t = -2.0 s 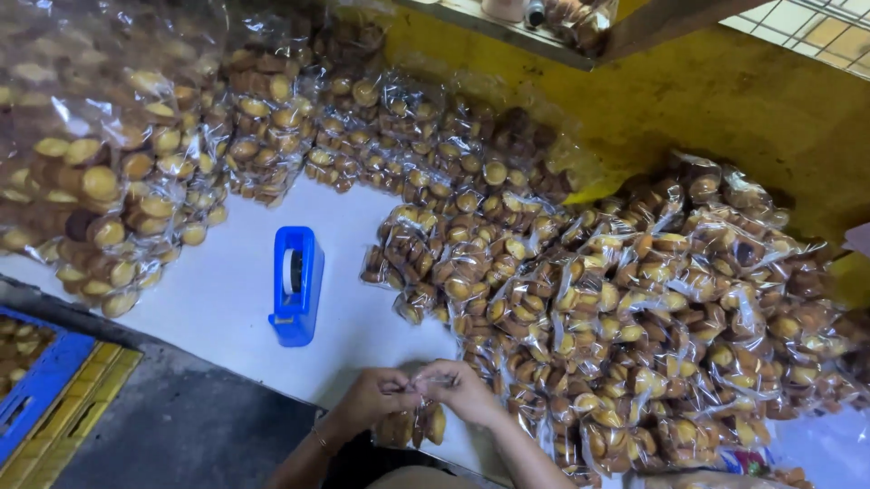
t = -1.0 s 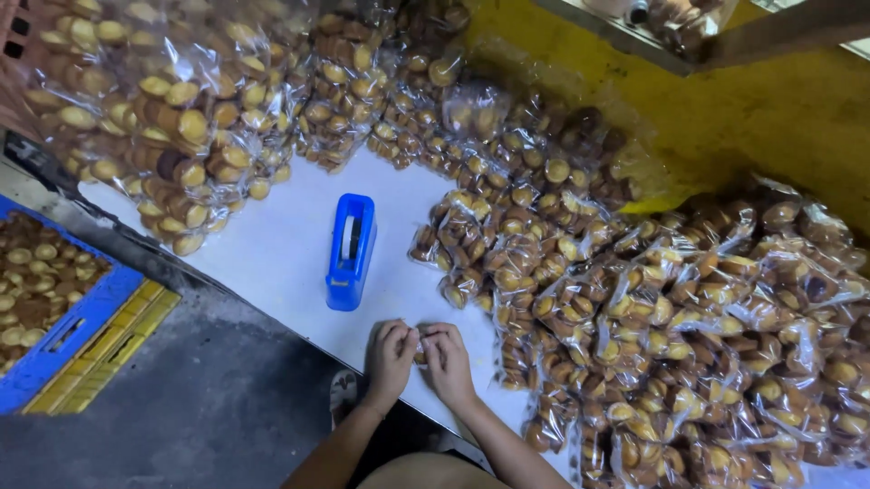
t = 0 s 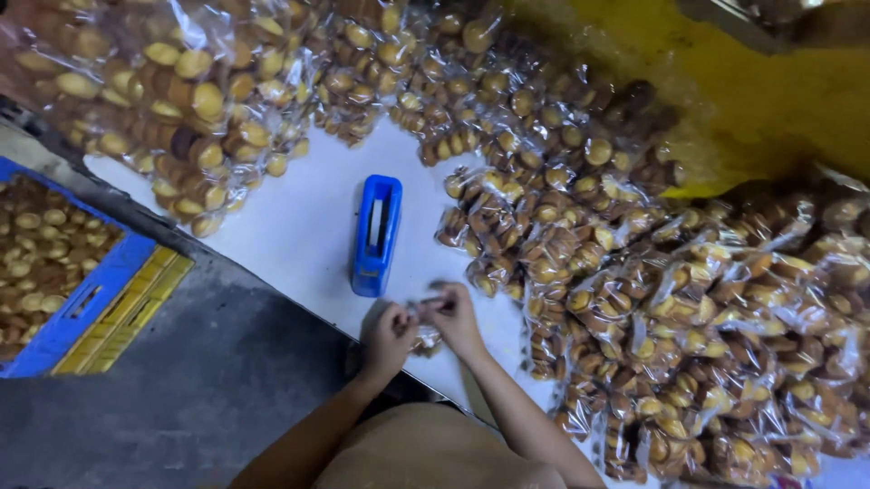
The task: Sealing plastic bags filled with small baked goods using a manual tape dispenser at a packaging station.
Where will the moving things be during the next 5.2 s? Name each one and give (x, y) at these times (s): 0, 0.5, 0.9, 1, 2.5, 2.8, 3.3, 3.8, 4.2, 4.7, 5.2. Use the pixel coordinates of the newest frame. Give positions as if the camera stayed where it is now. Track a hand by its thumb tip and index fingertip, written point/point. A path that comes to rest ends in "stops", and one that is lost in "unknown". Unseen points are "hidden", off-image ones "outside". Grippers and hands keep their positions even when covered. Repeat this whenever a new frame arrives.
small clear bag of cookies: (423, 334) (371, 331) (395, 300) (410, 287) (481, 302) (477, 300) (471, 298) stops
small clear bag of cookies: hidden hidden hidden hidden (429, 348) (430, 349) (423, 344) (414, 323) (405, 318) (407, 308) (482, 363)
single round cookie: hidden hidden hidden hidden (437, 199) (437, 199) (437, 199) (437, 199) (409, 202) hidden hidden
left hand: (418, 320)/(403, 331) (353, 303)/(341, 307) (393, 294)/(385, 299) (412, 260)/(398, 272) (405, 341)/(424, 322) (409, 337)/(422, 319) (403, 343)/(423, 315) (391, 329)/(412, 307) (380, 326)/(410, 296) (382, 297)/(399, 298) (473, 343)/(465, 340)
right hand: (420, 305)/(441, 295) (395, 296)/(399, 297) (403, 278)/(413, 269) (422, 275)/(427, 275) (501, 325)/(496, 323) (506, 315)/(510, 318) (502, 315)/(502, 309) (406, 318)/(399, 310) (418, 203)/(415, 190) (407, 320)/(426, 308) (490, 364)/(497, 356)

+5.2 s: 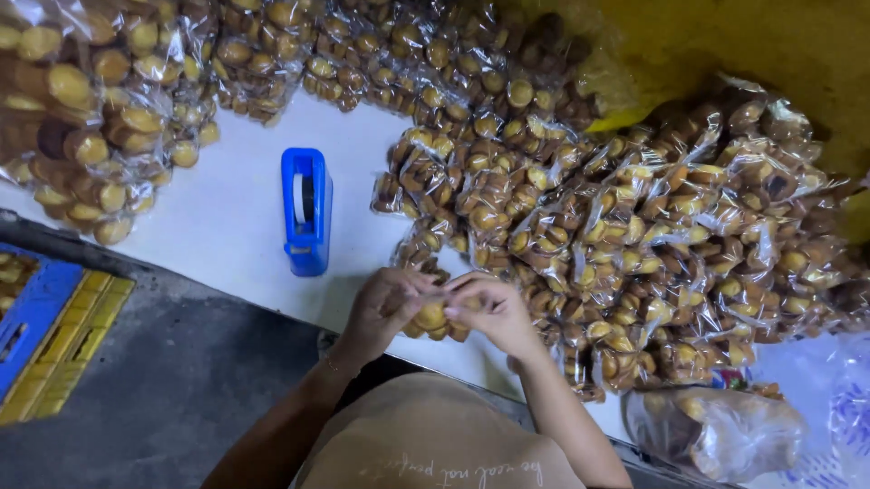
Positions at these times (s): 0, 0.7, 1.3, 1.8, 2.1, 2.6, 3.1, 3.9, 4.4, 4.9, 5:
small clear bag of cookies: (434, 316) (434, 330) (457, 353) (426, 317) (428, 327) (349, 323) (298, 291) (518, 196) (576, 224) hidden hidden
small clear bag of cookies: hidden hidden hidden hidden hidden hidden hidden (514, 99) (574, 147) (485, 321) (478, 340)
left hand: (422, 298)/(413, 296) (430, 306)/(434, 308) (467, 347)/(462, 336) (428, 316)/(416, 304) (427, 315)/(417, 320) (331, 303)/(321, 314) (289, 264)/(284, 256) (510, 85)/(506, 89) (565, 111)/(560, 119) (498, 274)/(500, 277) (491, 324)/(482, 307)
right hand: (443, 316)/(449, 308) (445, 344)/(441, 335) (454, 319)/(459, 297) (443, 313)/(429, 310) (443, 310)/(440, 318) (302, 226)/(314, 236) (292, 280)/(295, 302) (476, 229)/(491, 215) (576, 267)/(577, 255) (511, 311)/(503, 309) (480, 309)/(479, 301)

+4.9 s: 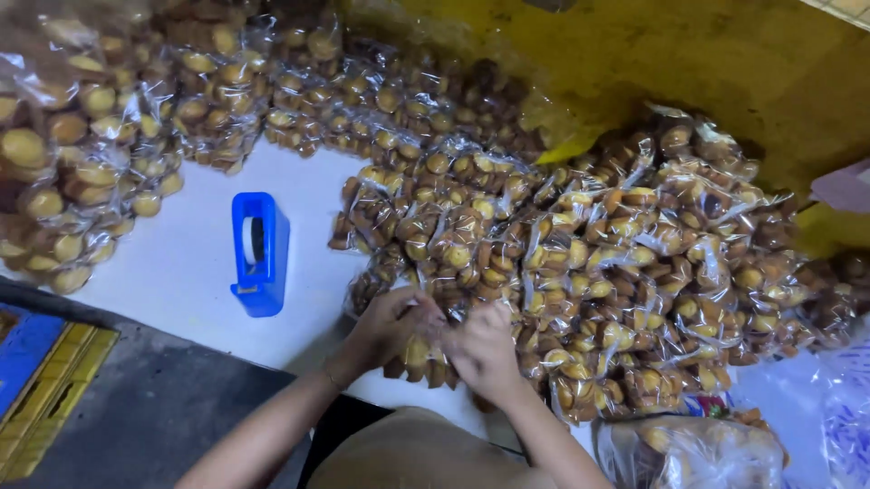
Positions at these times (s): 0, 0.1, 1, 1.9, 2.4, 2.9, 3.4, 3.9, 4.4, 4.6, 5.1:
small clear bag of cookies: (421, 353) (419, 374) (370, 358) (256, 357) (351, 301) (483, 223) hidden hidden hidden hidden hidden
small clear bag of cookies: hidden hidden hidden hidden hidden (441, 173) (468, 235) (417, 351) (387, 361) (389, 339) (337, 356)
left hand: (432, 305)/(435, 308) (430, 357)/(424, 340) (371, 362)/(364, 363) (243, 327)/(236, 320) (342, 287)/(344, 292) (441, 170)/(437, 167) (467, 187)/(464, 193) (431, 339)/(418, 325) (389, 364)/(381, 349) (381, 354)/(370, 349) (287, 334)/(277, 348)
right hand: (448, 342)/(441, 341) (422, 342)/(420, 334) (381, 361)/(378, 359) (274, 309)/(284, 316) (362, 296)/(371, 295) (437, 261)/(447, 237) (485, 269)/(537, 227) (421, 326)/(418, 317) (386, 359)/(388, 350) (385, 350)/(380, 348) (282, 312)/(292, 289)

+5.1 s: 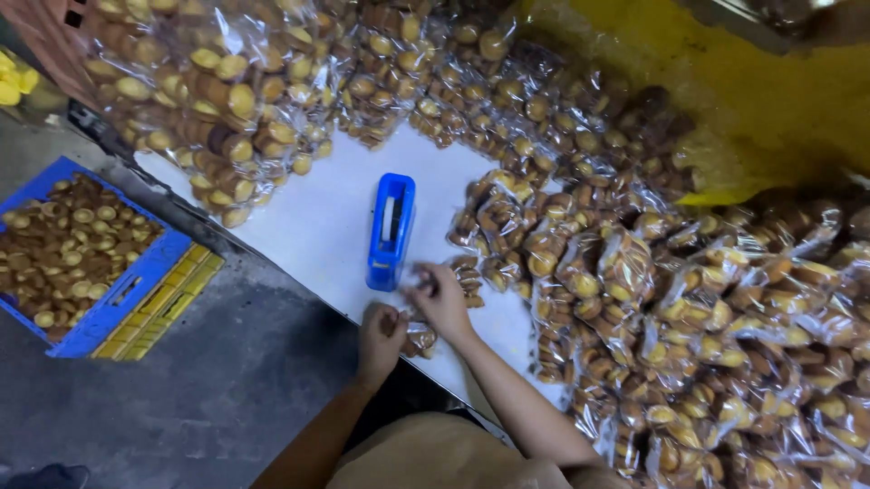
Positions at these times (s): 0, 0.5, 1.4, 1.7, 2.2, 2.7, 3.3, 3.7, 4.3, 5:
small clear bag of cookies: (417, 338) (388, 332) (604, 266) (573, 265) stops
small clear bag of cookies: hidden hidden (654, 125) (635, 114) (557, 331) (477, 344) (474, 338) (479, 342) (492, 383) (480, 334)
left hand: (402, 312)/(391, 321) (370, 291)/(365, 282) (634, 139)/(638, 128) (657, 96)/(649, 87) (543, 278)/(533, 280) (470, 352)/(465, 334) (473, 355)/(471, 322) (457, 320)/(455, 319) (495, 366)/(489, 357) (473, 337)/(464, 333)
right hand: (405, 291)/(416, 271) (397, 289)/(392, 285) (636, 271)/(658, 250) (589, 337)/(581, 327) (575, 328)/(570, 310) (495, 340)/(494, 327) (488, 351)/(492, 333) (509, 325)/(500, 329) (507, 348)/(496, 338) (491, 334)/(491, 338)

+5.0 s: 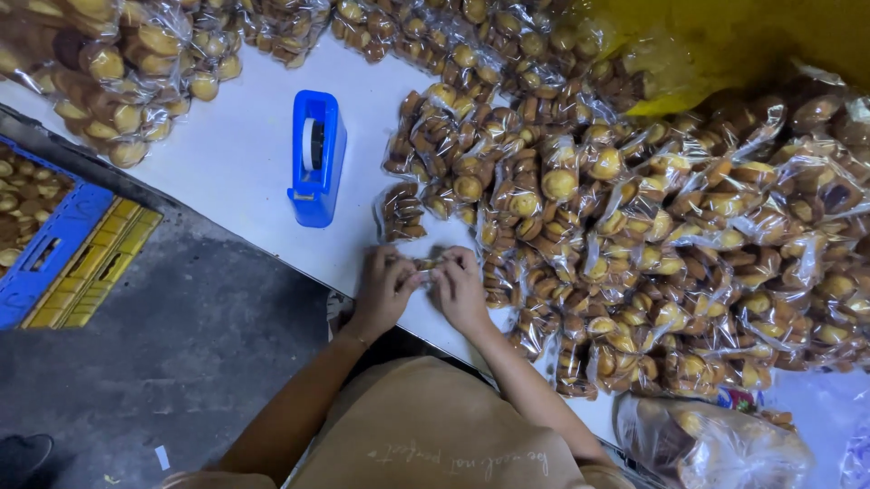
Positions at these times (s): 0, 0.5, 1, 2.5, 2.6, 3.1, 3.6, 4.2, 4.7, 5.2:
small clear bag of cookies: (426, 270) (338, 285) (302, 225) hidden hidden hidden hidden hidden hidden hidden
small clear bag of cookies: hidden hidden hidden (506, 68) (517, 122) (426, 290) (430, 312) (409, 315) (400, 270) (305, 268)
left hand: (420, 275)/(410, 271) (321, 265)/(311, 262) (296, 202)/(293, 194) (499, 39)/(492, 51) (501, 81)/(491, 87) (413, 269)/(417, 266) (434, 266)/(429, 278) (411, 295)/(412, 286) (401, 266)/(391, 270) (292, 246)/(278, 241)
right hand: (438, 270)/(439, 273) (303, 181)/(314, 196) (310, 205)/(299, 212) (501, 264)/(502, 241) (518, 245)/(556, 215) (459, 275)/(439, 280) (438, 306)/(446, 309) (419, 289)/(424, 272) (410, 262)/(408, 273) (288, 184)/(296, 190)

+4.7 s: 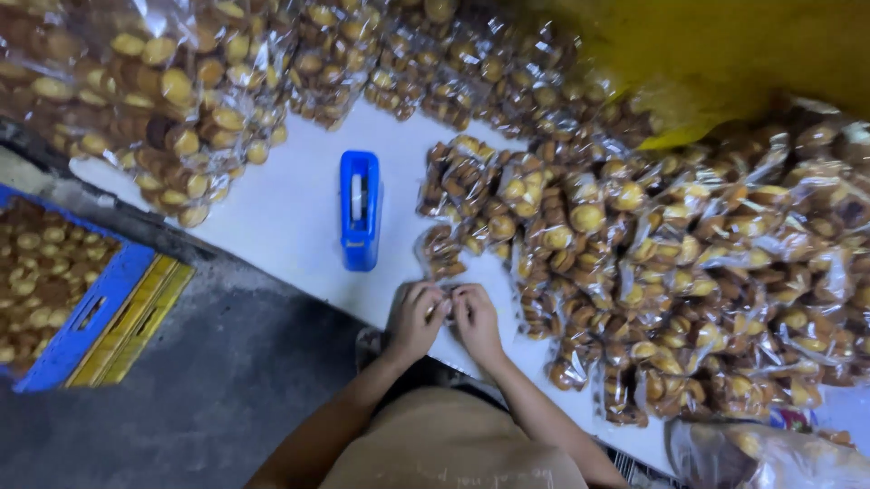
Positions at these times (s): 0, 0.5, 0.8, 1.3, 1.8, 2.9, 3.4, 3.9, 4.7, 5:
small clear bag of cookies: (447, 306) (358, 309) (340, 281) (431, 234) (549, 192) hidden hidden hidden hidden hidden
small clear bag of cookies: hidden hidden hidden (445, 72) (458, 93) (496, 370) (477, 325) (462, 330) (350, 276) (439, 222)
left hand: (448, 302)/(439, 306) (345, 289)/(332, 285) (332, 261)/(321, 259) (441, 197)/(445, 197) (455, 90)/(465, 85) (486, 352)/(489, 348) (471, 322)/(463, 302) (456, 310)/(443, 315) (339, 263)/(333, 263) (428, 246)/(422, 244)
right hand: (456, 296)/(455, 307) (343, 232)/(348, 237) (351, 260)/(353, 261) (415, 235)/(443, 219) (506, 221)/(519, 205) (512, 336)/(499, 329) (477, 323)/(475, 318) (469, 304)/(471, 323) (357, 260)/(359, 261) (449, 231)/(460, 224)

